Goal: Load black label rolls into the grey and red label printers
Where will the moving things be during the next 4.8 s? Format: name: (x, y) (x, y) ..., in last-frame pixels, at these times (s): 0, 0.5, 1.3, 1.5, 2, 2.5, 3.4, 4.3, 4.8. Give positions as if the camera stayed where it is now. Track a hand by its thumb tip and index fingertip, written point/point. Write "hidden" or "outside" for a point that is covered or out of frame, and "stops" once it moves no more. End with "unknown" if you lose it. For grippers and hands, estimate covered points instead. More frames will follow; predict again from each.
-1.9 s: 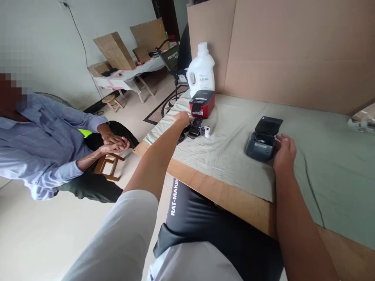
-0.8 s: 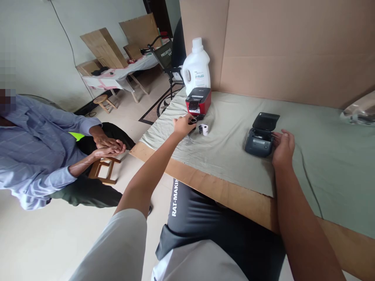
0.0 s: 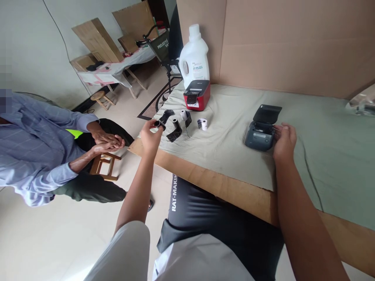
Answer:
thin black label roll: (158, 126) (168, 144) (179, 147) stops
small black and white label roll: (203, 124) (203, 124) (204, 125) (197, 134) (194, 143) stops
black label roll with white edge: (175, 124) (175, 124) (175, 124) (175, 124) (176, 120) (168, 113) (250, 131) (263, 125) (263, 124)
left hand: (160, 128)/(157, 122) (173, 141)/(169, 140) (202, 127)/(204, 125) (200, 138)/(197, 136) (177, 121)/(178, 115) (170, 113)/(172, 109) (258, 138)/(253, 135) (253, 147)/(266, 145) (251, 147)/(263, 144)
right hand: (284, 126)/(281, 125) (283, 126)/(280, 125) (283, 128)/(280, 125) (282, 128)/(279, 125) (282, 128)/(279, 125) (281, 127)/(279, 126) (255, 134)/(255, 127) (264, 127)/(266, 123) (265, 126)/(264, 122)

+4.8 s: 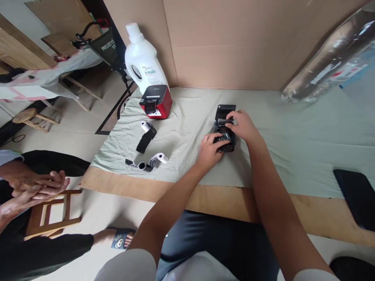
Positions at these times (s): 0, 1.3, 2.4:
left hand: (219, 148)/(229, 142) (216, 151)/(229, 146) (216, 148)/(219, 132)

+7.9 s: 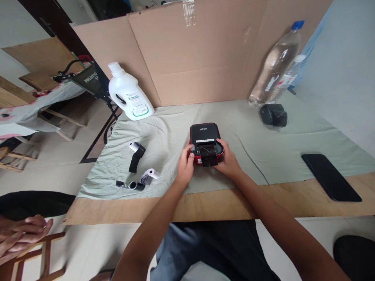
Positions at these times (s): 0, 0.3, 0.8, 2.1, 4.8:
red label printer: (206, 144) (207, 144) (206, 144) (204, 146) (198, 137)
small black and white label roll: (153, 174) (153, 174) (153, 174) (111, 177) (124, 174)
left hand: (193, 152)/(194, 144) (192, 153)/(195, 150) (195, 153)/(195, 151) (110, 174)/(103, 177) (194, 149)/(201, 143)
right hand: (210, 161)/(215, 140) (211, 160)/(215, 141) (211, 159)/(215, 140) (210, 159)/(214, 138) (135, 150)/(129, 146)

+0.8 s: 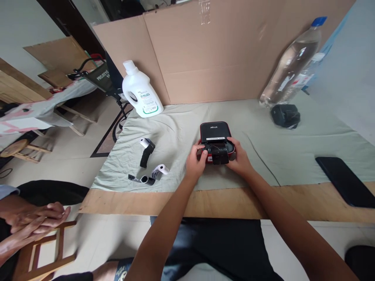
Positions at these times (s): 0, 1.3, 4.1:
red label printer: (217, 142) (215, 144) (210, 134)
small black and white label roll: (163, 169) (122, 170) (133, 169)
left hand: (204, 151)/(204, 148) (121, 167)/(116, 170) (204, 147)/(211, 141)
right hand: (221, 157)/(225, 139) (220, 157)/(225, 136) (147, 145)/(142, 141)

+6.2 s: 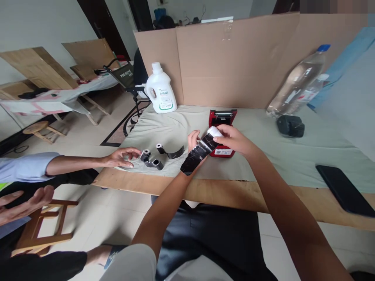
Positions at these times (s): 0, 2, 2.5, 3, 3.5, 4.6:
thick black and white label roll: (214, 133) (206, 139) (214, 136) (221, 132) (221, 132) hidden
left hand: (209, 141)/(201, 131) (210, 141)/(201, 132) (218, 146)/(207, 132) (216, 148)/(221, 146) (218, 147)/(222, 147) (214, 143)/(217, 140)
right hand: (212, 139)/(213, 134) (205, 141)/(207, 141) (211, 136)/(213, 138) (222, 133)/(216, 132) (232, 118)/(232, 122) (235, 132)/(231, 125)

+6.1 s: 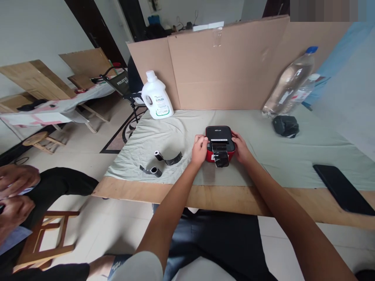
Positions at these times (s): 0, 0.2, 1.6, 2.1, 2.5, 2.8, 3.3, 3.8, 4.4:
grey label printer: (285, 126) (285, 126) (285, 126) (288, 127) (281, 129) (240, 133) (221, 139) (219, 140) (219, 143)
red label printer: (220, 144) (220, 145) (164, 119) stops
left hand: (205, 137)/(208, 144) (207, 141)/(209, 140) (156, 116)/(157, 115) (166, 147)/(172, 141) (202, 187)/(208, 172) (203, 186)/(207, 173) (204, 186)/(207, 172) (204, 186)/(207, 173) (201, 180)/(204, 174)
right hand: (230, 138)/(229, 131) (233, 145)/(230, 137) (166, 124)/(166, 116) (253, 127)/(265, 110) (268, 131)/(286, 114) (233, 138)/(250, 126) (215, 145)/(230, 134) (213, 146)/(228, 135) (221, 140)/(231, 136)

